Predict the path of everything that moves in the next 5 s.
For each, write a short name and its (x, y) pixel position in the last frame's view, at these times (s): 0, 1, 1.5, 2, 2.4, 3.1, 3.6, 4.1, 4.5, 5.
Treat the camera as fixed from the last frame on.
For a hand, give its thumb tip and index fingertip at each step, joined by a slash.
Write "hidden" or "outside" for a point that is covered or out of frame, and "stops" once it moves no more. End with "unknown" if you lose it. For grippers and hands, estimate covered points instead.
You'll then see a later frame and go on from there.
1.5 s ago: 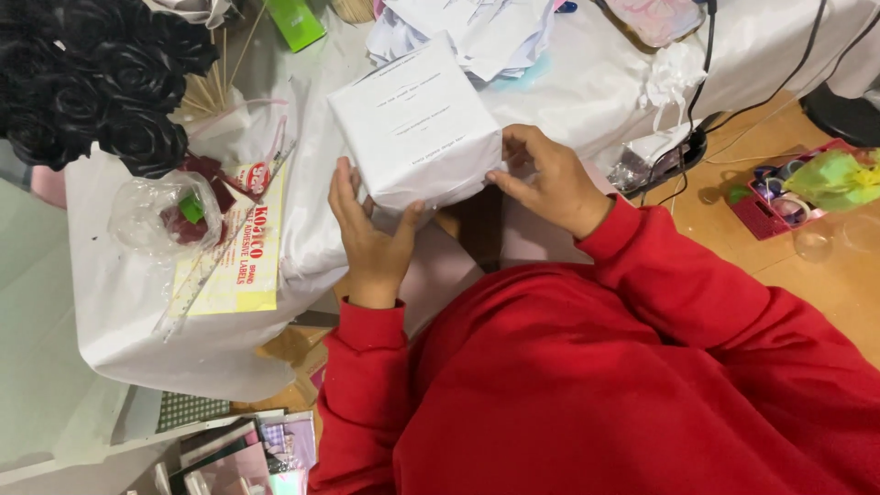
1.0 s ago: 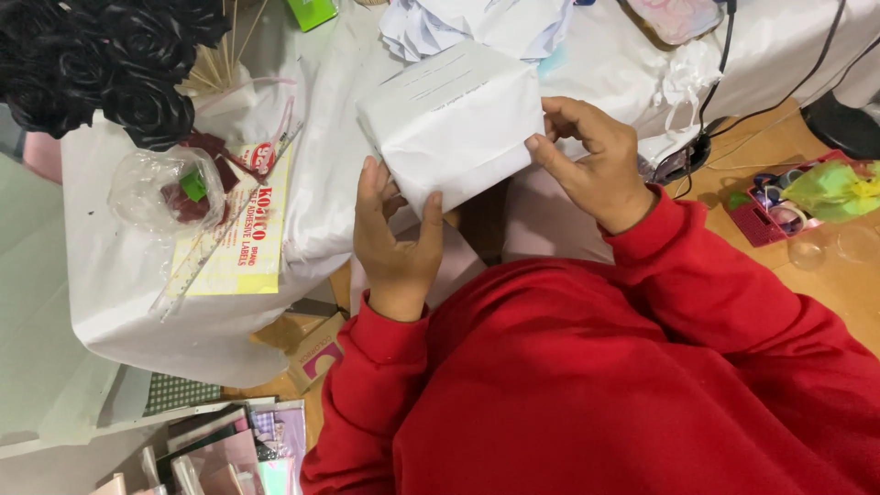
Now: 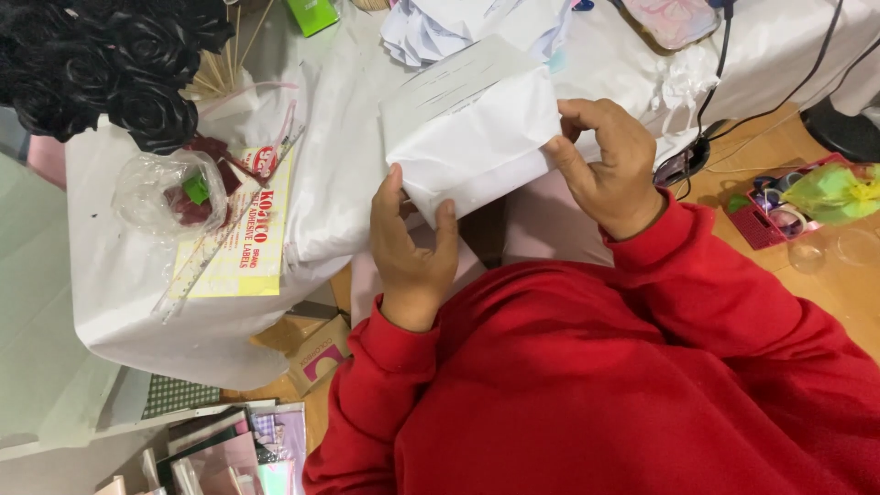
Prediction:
paper-wrapped box: (467, 129) (452, 114) (447, 129) (441, 135) (434, 135) (431, 139) stops
white wrapping sheet with slits: (467, 129) (452, 114) (447, 129) (441, 135) (434, 135) (431, 139) stops
left hand: (445, 204)/(393, 169) (486, 209)/(415, 154) (459, 206)/(426, 162) (437, 194)/(429, 174) (429, 189)/(422, 176) (430, 190)/(425, 188) (435, 189)/(426, 189) stops
right hand: (549, 137)/(558, 105) (486, 194)/(496, 151) (479, 207)/(468, 193) (468, 209)/(451, 199) (461, 218)/(443, 210) (460, 237)/(457, 203) (465, 239)/(465, 178) (453, 259)/(448, 200) (451, 262)/(447, 194) (469, 239)/(462, 187)

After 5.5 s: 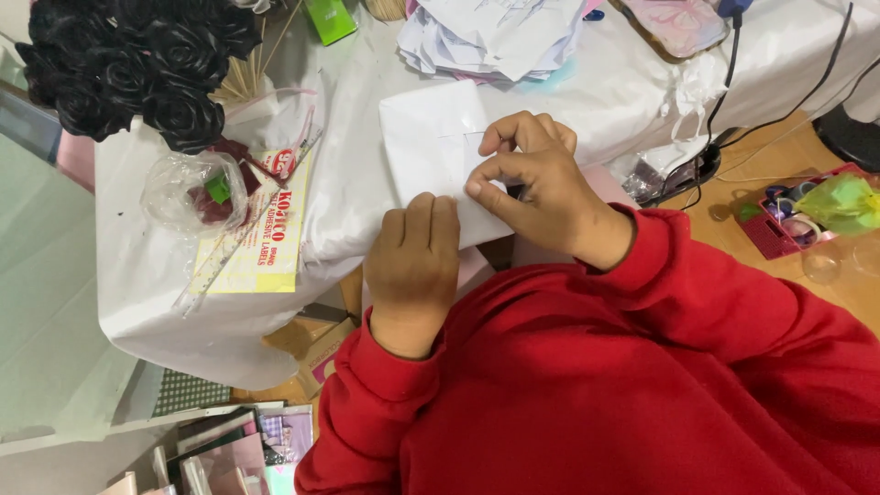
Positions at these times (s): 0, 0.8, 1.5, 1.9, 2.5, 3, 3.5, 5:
left hand: (443, 197)/(439, 207) (436, 202)/(443, 194) (443, 190)/(437, 194) (447, 195)/(444, 186) (435, 192)/(429, 213) (437, 186)/(434, 194) (427, 190)/(427, 185) (452, 215)/(449, 215)
right hand: (470, 184)/(478, 188) (468, 186)/(480, 196) (453, 257)/(458, 205) (456, 263)/(459, 205) (456, 267)/(460, 205) (461, 260)/(457, 201) (466, 260)/(460, 201) (458, 186)/(462, 187)

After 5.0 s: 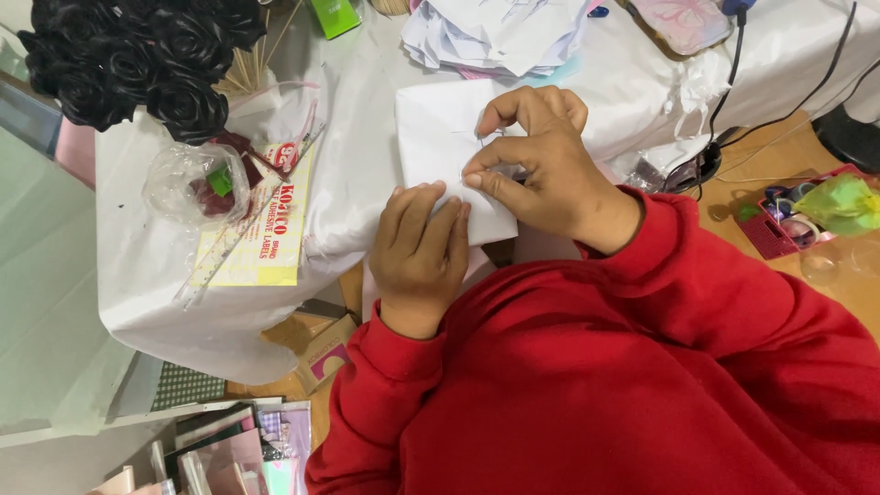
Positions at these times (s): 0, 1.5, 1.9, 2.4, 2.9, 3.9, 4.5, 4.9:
paper-wrapped box: (450, 159) (442, 154) (443, 151) (445, 154) (449, 153) (467, 147) (488, 147) (486, 148)
white wrapping sheet with slits: (450, 159) (442, 154) (443, 151) (445, 154) (449, 153) (428, 147) (480, 147) (476, 139)
left hand: (460, 205)/(456, 205) (440, 194)/(440, 200) (441, 195)/(440, 199) (439, 193)/(438, 196) (386, 194)/(390, 195) (351, 200)/(356, 198) (537, 228)/(521, 207) (549, 216)/(519, 163)

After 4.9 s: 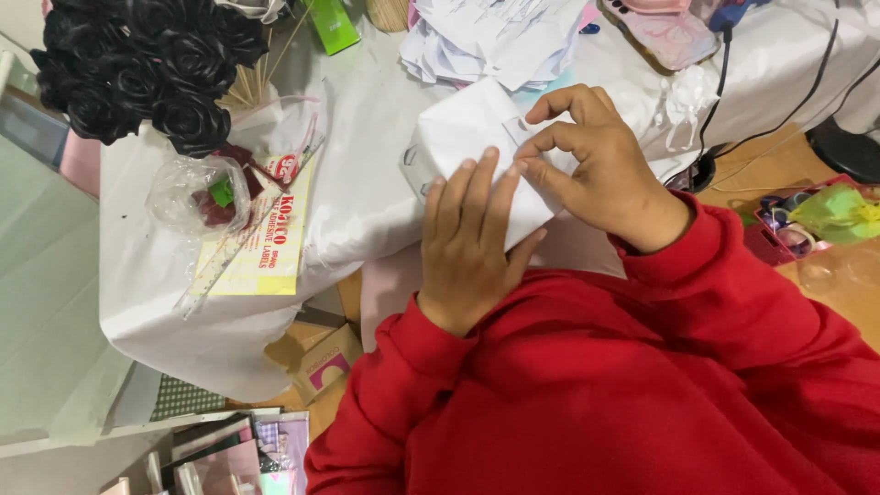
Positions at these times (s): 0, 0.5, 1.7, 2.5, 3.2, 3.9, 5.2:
paper-wrapped box: (480, 159) (484, 158) (496, 162) stops
white wrapping sheet with slits: (470, 151) (476, 152) (496, 162) stops
left hand: (541, 225)/(512, 174) (556, 220)/(518, 179) (529, 206)/(482, 155) (529, 208)/(509, 145) (523, 210)/(508, 144) (513, 213)/(501, 143) (497, 211)/(487, 145)
right hand: (517, 161)/(520, 158) (516, 153)/(517, 153) (525, 163)/(530, 171) (531, 179)/(531, 171) (534, 176)/(535, 176) (548, 188)/(547, 185) (700, 64)/(711, 73)

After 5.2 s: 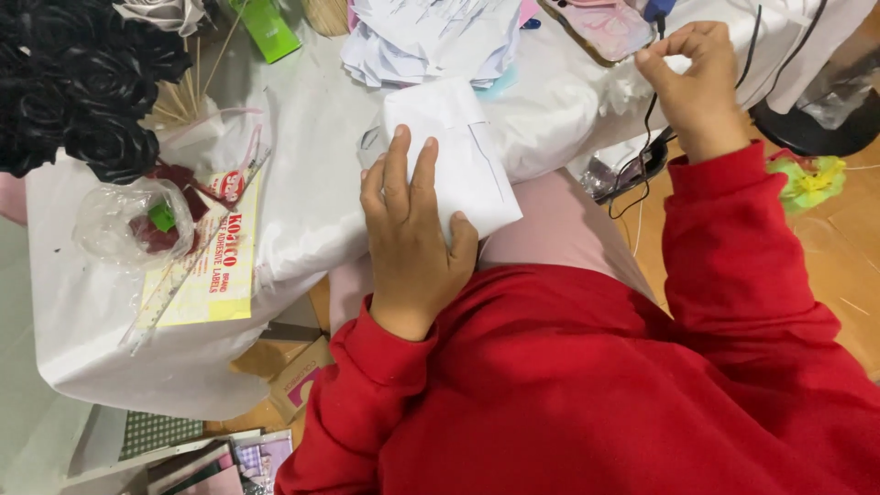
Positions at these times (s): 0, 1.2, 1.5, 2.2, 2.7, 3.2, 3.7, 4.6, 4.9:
paper-wrapped box: (443, 162) (440, 169) (439, 170) (440, 154) (447, 134) (430, 140) stops
white wrapping sheet with slits: (443, 162) (440, 169) (431, 171) (398, 160) (430, 134) (404, 141) stops
left hand: (450, 214)/(431, 148) (438, 211)/(406, 157) (413, 217)/(404, 207) (332, 205)/(335, 205) (436, 223)/(377, 173) (426, 221)/(372, 175) (413, 216)/(398, 203) (441, 215)/(404, 173) (438, 212)/(390, 177)
right hand: (640, 53)/(651, 61) (473, 236)/(479, 161) (474, 228)/(481, 158) (510, 164)/(499, 138) (476, 168)/(508, 103) (486, 180)/(485, 98) (470, 205)/(466, 164) (467, 195)/(456, 168) (453, 212)/(461, 177)

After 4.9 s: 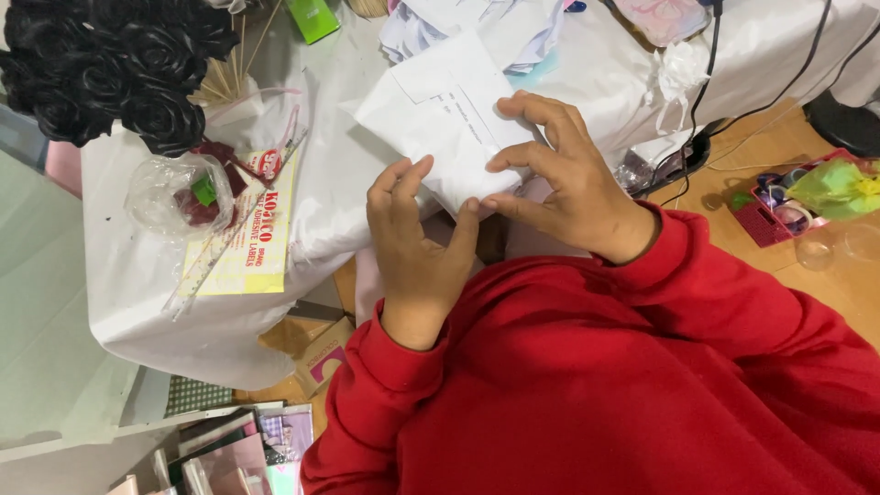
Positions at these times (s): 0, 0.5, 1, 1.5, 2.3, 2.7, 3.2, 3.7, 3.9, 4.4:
paper-wrapped box: (461, 127) (451, 129) (452, 128) (460, 105) (479, 91) (479, 101) (476, 102) (482, 91) (472, 78) (497, 64)
white wrapping sheet with slits: (440, 129) (429, 132) (410, 140) (396, 158) (381, 173) (349, 170) (374, 172) (365, 168) (336, 166) (325, 170)
left hand: (469, 201)/(424, 164) (490, 203)/(471, 139) (454, 218)/(442, 207) (420, 217)/(403, 231) (381, 254)/(404, 249) (341, 269)/(358, 271) (433, 224)/(432, 215) (433, 206)/(431, 237) (410, 206)/(422, 225) (365, 215)/(384, 215)
right hand: (484, 202)/(494, 166) (491, 194)/(494, 158) (496, 189)/(491, 153) (504, 141)/(499, 104) (547, 93)/(549, 61) (550, 125)/(570, 67) (477, 163)/(455, 158) (483, 175)/(485, 113) (486, 159)/(536, 62) (514, 135)/(615, 10)

